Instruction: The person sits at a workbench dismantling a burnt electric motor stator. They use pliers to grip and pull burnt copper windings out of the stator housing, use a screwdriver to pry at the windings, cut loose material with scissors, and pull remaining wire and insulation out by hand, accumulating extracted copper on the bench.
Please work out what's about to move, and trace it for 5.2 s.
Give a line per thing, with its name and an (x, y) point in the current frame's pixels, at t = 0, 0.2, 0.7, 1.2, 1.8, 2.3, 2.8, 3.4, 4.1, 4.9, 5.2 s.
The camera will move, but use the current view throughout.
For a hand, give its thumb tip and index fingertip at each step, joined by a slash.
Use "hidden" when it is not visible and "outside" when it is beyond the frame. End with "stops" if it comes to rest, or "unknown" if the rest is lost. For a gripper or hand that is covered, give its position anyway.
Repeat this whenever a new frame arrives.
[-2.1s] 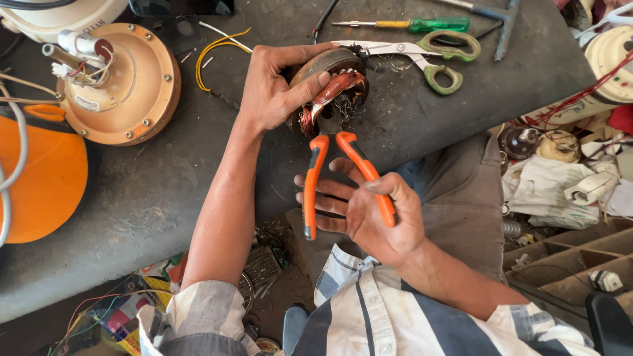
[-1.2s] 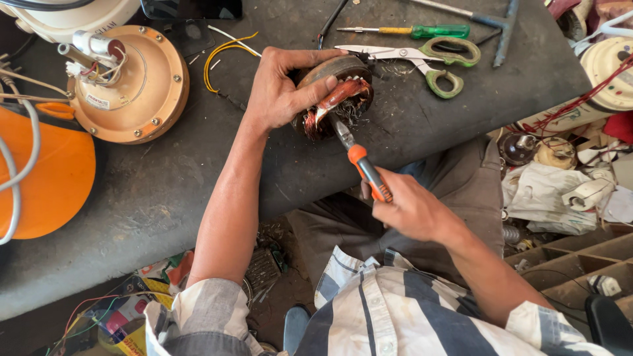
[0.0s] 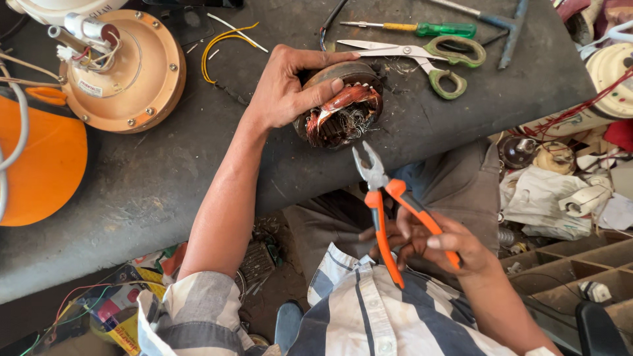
orange-handled pliers: (392, 204) (383, 196) (370, 179) (369, 179) (367, 180) (389, 176) (367, 181) (356, 166) (371, 169) (363, 174) (373, 172)
right hand: (436, 243)/(409, 235) (437, 227)/(407, 222) (400, 213)/(379, 204) (384, 227)/(379, 208) (366, 215)/(375, 189) (430, 203)/(406, 196) (407, 217)/(352, 193) (382, 194)/(356, 180) (388, 215)/(379, 202) (385, 207)/(369, 200) (388, 215)/(371, 203)

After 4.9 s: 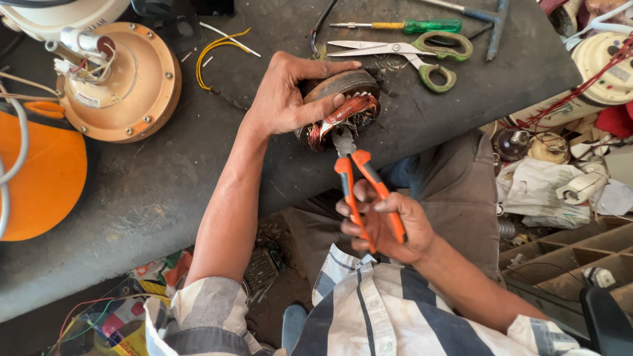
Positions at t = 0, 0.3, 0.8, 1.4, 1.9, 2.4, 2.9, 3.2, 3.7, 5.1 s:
burnt motor stator with copper windings: (339, 108) (336, 105) (330, 97) (353, 97) (346, 79) (341, 76) (340, 79) (344, 80) (345, 82) (340, 87)
orange-handled pliers: (357, 174) (368, 173) (380, 210) (392, 215) (397, 212) (378, 169) (381, 162) (384, 164) (388, 158) (369, 153)
left hand: (337, 99)/(353, 63) (336, 90)/(346, 59) (315, 77)/(349, 40) (376, 59)/(354, 1) (395, 29)/(332, 42) (378, 32)/(319, 39) (377, 35)/(317, 44) (384, 43)/(322, 51) (384, 46)/(322, 54) (374, 45)/(317, 58)
right hand: (381, 206)/(365, 199) (385, 214)/(368, 203) (425, 239)/(388, 224) (427, 247)/(399, 231) (434, 243)/(403, 227) (409, 194)/(381, 184) (410, 187)/(383, 177) (418, 195)/(389, 182) (420, 185)/(393, 176) (378, 188)/(380, 170)

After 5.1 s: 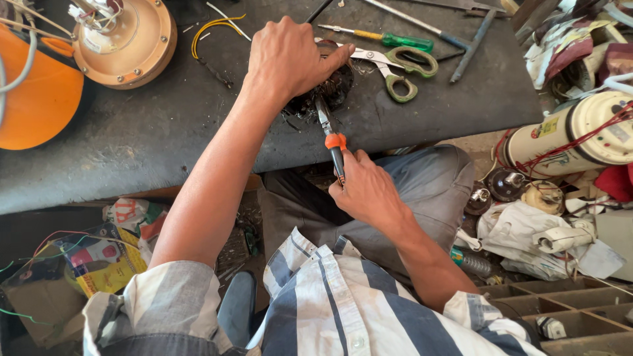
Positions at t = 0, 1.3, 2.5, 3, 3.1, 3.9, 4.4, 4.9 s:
orange-handled pliers: (336, 148) (340, 148) (325, 137) (337, 144) (338, 140) (329, 132) (348, 175) (341, 157)
left hand: (351, 48)/(303, 52) (349, 47)/(297, 49) (346, 42)/(296, 41) (349, 47)/(297, 48) (350, 48)/(298, 47) (351, 48)/(302, 43) (354, 47)/(309, 39) (352, 49)/(307, 49)
right hand: (338, 182)/(344, 166) (359, 166)/(337, 161) (324, 159)/(317, 156) (361, 154)/(328, 146) (360, 148)/(327, 141) (325, 161)/(333, 157) (365, 198)/(339, 186) (349, 177)/(333, 171)

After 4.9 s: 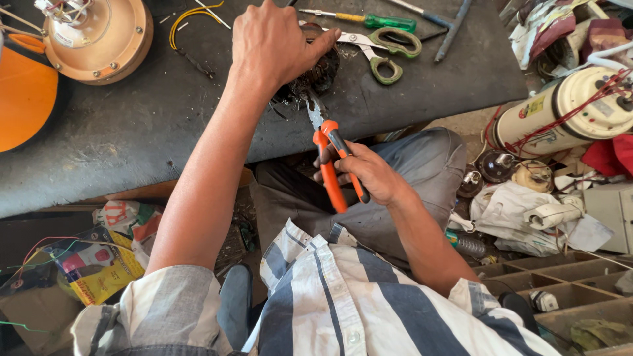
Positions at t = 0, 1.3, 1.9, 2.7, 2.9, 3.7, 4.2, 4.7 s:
burnt motor stator with copper windings: (305, 64) (299, 65) (303, 77) (297, 74) (296, 74) (290, 72) (296, 72) (289, 71)
orange-handled pliers: (329, 143) (317, 135) (328, 139) (312, 146) (333, 165) (359, 66) stops
left hand: (334, 32)/(288, 34) (320, 23)/(298, 17) (329, 61)/(318, 51) (313, 51)/(308, 44) (302, 34)/(296, 28) (280, 28)/(289, 25) (288, 36)/(293, 26) (286, 53)/(297, 32)
right hand: (339, 163)/(322, 158) (322, 174)/(328, 147) (353, 154)/(338, 156) (317, 176)/(312, 168) (341, 191)/(325, 172) (302, 110)/(305, 80) (280, 121)/(284, 76) (291, 125)/(301, 82)

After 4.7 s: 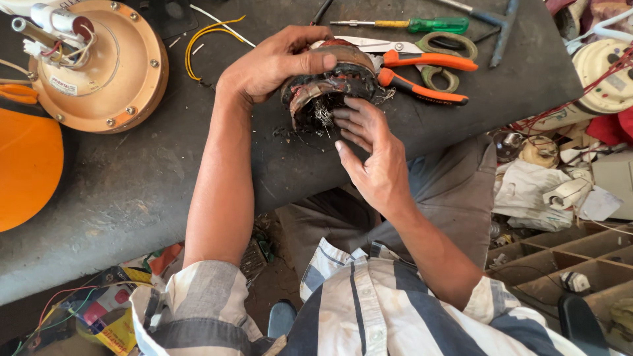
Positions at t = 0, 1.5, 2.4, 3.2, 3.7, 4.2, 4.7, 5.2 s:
burnt motor stator with copper windings: (329, 85) (336, 84) (331, 87) (304, 96) (304, 96) (306, 95) (310, 94) (313, 96)
left hand: (329, 66)/(326, 34) (332, 60)/(330, 33) (334, 64)/(347, 35) (315, 64)/(343, 44) (316, 60)/(346, 41) (318, 54)/(347, 38) (321, 50)/(346, 35) (326, 52)/(348, 39)
right hand: (338, 146)/(350, 99) (377, 142)/(385, 120) (339, 156)/(362, 117) (342, 153)/(340, 134) (316, 128)/(343, 44) (323, 123)/(343, 40) (333, 122)/(346, 38) (346, 128)/(345, 39)

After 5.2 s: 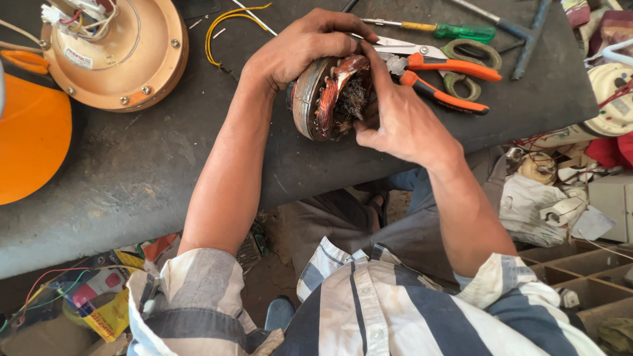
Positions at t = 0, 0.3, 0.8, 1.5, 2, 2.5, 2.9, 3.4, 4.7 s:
burnt motor stator with copper windings: (330, 94) (330, 94) (331, 93) (339, 83) (379, 76) (367, 70) (369, 68) (369, 60) (362, 68)
left hand: (349, 50)/(371, 39) (348, 48)/(370, 38) (346, 47)/(370, 36) (351, 8)/(373, 26) (384, 55)/(369, 25) (377, 59)/(362, 25) (378, 56)/(363, 24) (377, 39)/(360, 21) (344, 84)/(363, 24)
right hand: (360, 129)/(369, 39) (367, 125)/(369, 39) (363, 128)/(367, 37) (326, 155)/(364, 93) (423, 102)/(428, 44) (406, 93)/(398, 78) (352, 113)/(351, 97) (359, 65)/(367, 59) (350, 118)/(357, 103)

